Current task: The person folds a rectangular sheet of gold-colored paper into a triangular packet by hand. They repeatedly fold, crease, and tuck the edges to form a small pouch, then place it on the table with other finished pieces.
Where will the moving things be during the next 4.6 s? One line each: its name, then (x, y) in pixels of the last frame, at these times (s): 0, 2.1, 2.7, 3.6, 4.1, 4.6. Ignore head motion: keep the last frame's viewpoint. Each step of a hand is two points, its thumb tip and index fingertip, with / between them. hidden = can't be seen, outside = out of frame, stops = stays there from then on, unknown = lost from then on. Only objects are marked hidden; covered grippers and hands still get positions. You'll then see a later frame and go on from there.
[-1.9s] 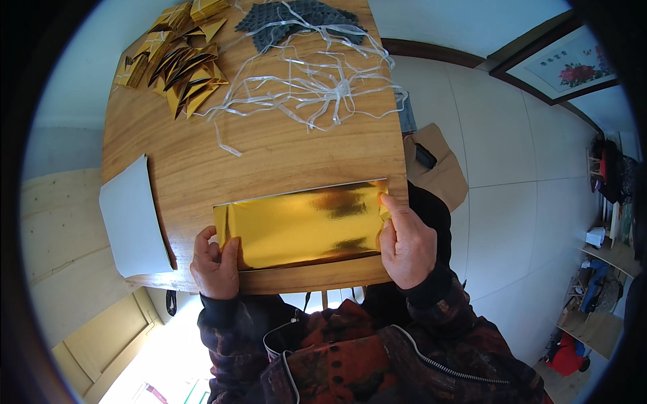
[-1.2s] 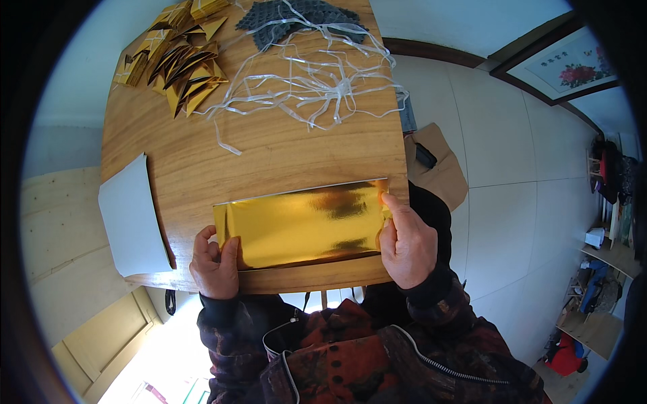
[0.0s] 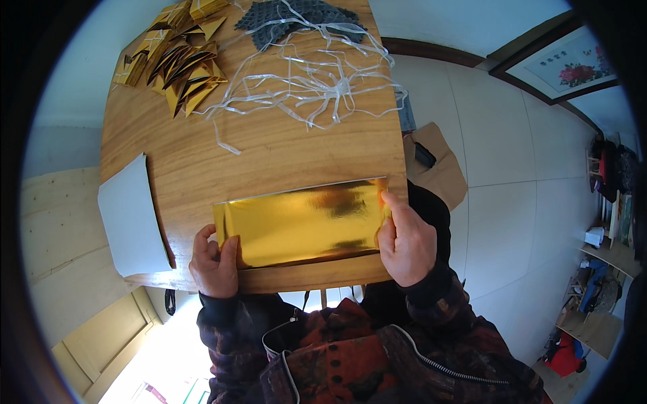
gold foil paper sheet: (301, 223) (298, 198) (303, 206) stops
left hand: (229, 238)/(216, 227) (399, 199)/(367, 156) (271, 232)/(237, 200) (343, 225)/(339, 190) (344, 228)/(337, 190) (373, 212)/(364, 174)
right hand: (389, 221)/(388, 193) (375, 210)/(381, 170) (375, 222)/(387, 176) (373, 225)/(380, 178) (384, 226)/(380, 177) (389, 223)/(383, 178)

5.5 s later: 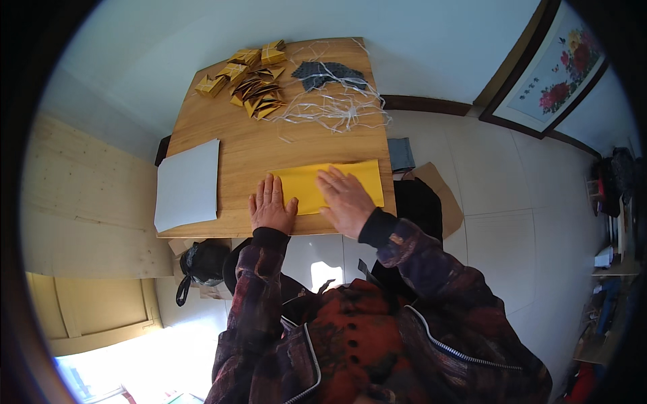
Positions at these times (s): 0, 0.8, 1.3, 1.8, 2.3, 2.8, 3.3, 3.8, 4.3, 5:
left hand: (293, 200)/(274, 178) (288, 203)/(271, 178) (351, 238)/(348, 195) (352, 247)/(354, 213) (356, 246)/(354, 207) (355, 244)/(352, 207) (341, 244)/(343, 215) (344, 241)/(350, 216) stops
right hand: (323, 211)/(320, 179) (353, 198)/(367, 166) (373, 200)/(372, 178) (393, 205)/(387, 188) (388, 203)/(380, 188) (387, 200)/(379, 185) (386, 197)/(382, 180) (374, 246)/(365, 223) (374, 242)/(366, 195) (378, 226)/(374, 193)

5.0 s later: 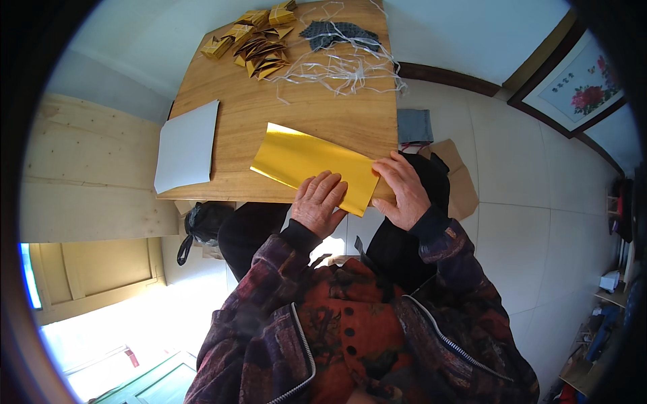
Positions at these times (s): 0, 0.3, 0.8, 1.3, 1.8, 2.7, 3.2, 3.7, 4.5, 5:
left hand: (342, 210)/(345, 183) (340, 203)/(346, 189) (328, 189)/(329, 185) (324, 179)/(315, 185) (324, 178)/(314, 184) (326, 177)/(317, 182) (328, 174)/(316, 181) (328, 168)/(316, 174) (331, 163)/(321, 168) (330, 163)/(321, 166)
right hand: (378, 202)/(377, 165) (393, 190)/(382, 173) (381, 178)/(385, 171) (379, 171)/(386, 170) (383, 172)/(389, 169) (380, 172)/(389, 168) (381, 166)/(390, 164) (327, 206)/(337, 165) (356, 194)/(371, 150) (331, 194)/(339, 157)

